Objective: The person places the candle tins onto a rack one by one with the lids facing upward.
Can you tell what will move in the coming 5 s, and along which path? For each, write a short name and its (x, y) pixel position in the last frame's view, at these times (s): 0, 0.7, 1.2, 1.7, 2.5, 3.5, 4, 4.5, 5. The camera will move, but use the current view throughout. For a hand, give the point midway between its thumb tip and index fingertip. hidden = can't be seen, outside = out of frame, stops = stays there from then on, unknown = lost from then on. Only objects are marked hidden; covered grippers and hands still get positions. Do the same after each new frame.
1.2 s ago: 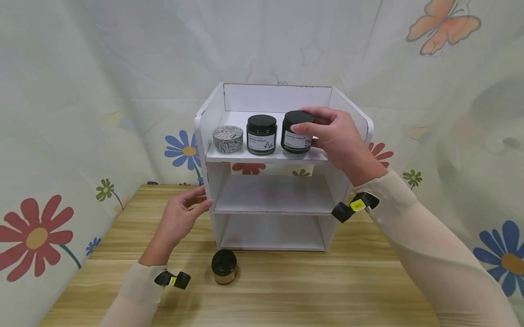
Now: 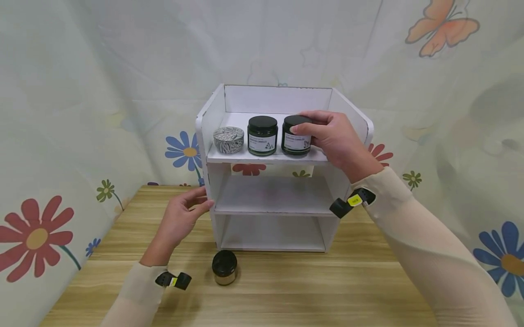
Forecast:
right hand: (288, 123) (287, 126) (291, 126) (298, 125) (314, 140) (287, 198) (268, 220) (260, 230) (250, 239)

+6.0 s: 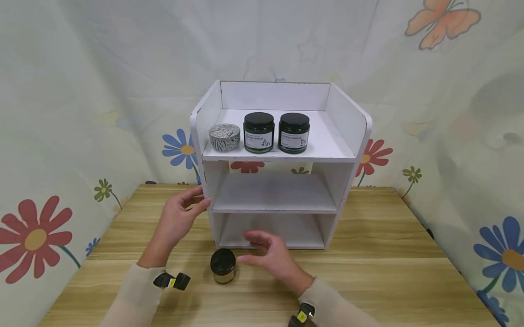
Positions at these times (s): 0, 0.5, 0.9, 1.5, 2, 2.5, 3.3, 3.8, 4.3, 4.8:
right hand: (237, 243) (228, 250) (220, 258) (214, 260) stops

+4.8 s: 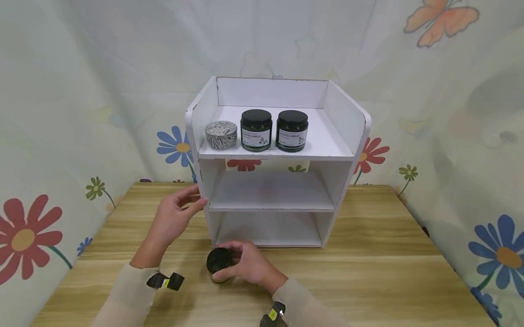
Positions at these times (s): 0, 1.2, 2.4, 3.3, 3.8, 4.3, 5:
amber candle jar with tan label: (220, 265) (219, 266) (220, 268) (227, 261) (230, 260) (233, 257) (236, 254)
right hand: (212, 259) (211, 260) (212, 261) (217, 255) (223, 253) (226, 250) (229, 245)

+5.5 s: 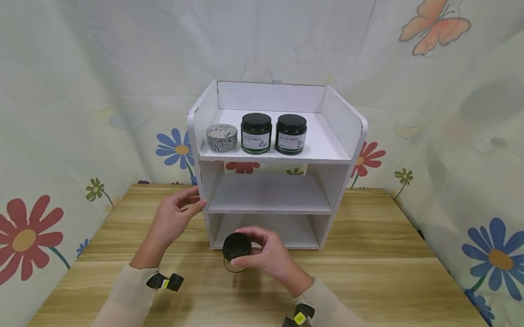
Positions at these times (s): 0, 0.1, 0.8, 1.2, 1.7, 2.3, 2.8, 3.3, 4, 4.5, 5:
amber candle jar with tan label: (237, 253) (238, 252) (240, 251) (242, 252) (244, 250) (249, 245) (255, 240) (260, 233) (266, 226) (271, 223) (279, 220)
right hand: (229, 245) (230, 244) (233, 243) (234, 244) (237, 240) (242, 234) (247, 228) (254, 222) (259, 215) (264, 211) (272, 206)

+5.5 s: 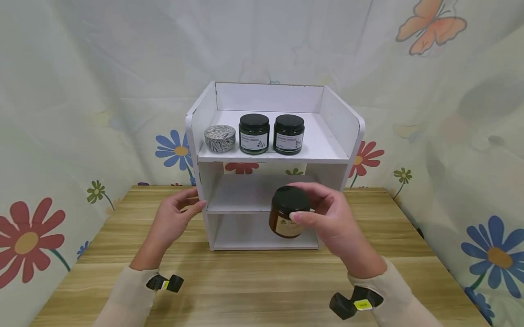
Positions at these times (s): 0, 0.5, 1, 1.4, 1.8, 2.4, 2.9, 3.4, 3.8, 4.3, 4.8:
amber candle jar with tan label: (289, 212) (296, 205) (305, 193) (311, 185) (315, 175) (322, 164) (325, 154) (327, 148) (326, 143) (323, 143) (321, 143)
right hand: (283, 198) (292, 191) (302, 179) (307, 171) (312, 162) (318, 150) (320, 141) (320, 136) (321, 133) (315, 132) (312, 132)

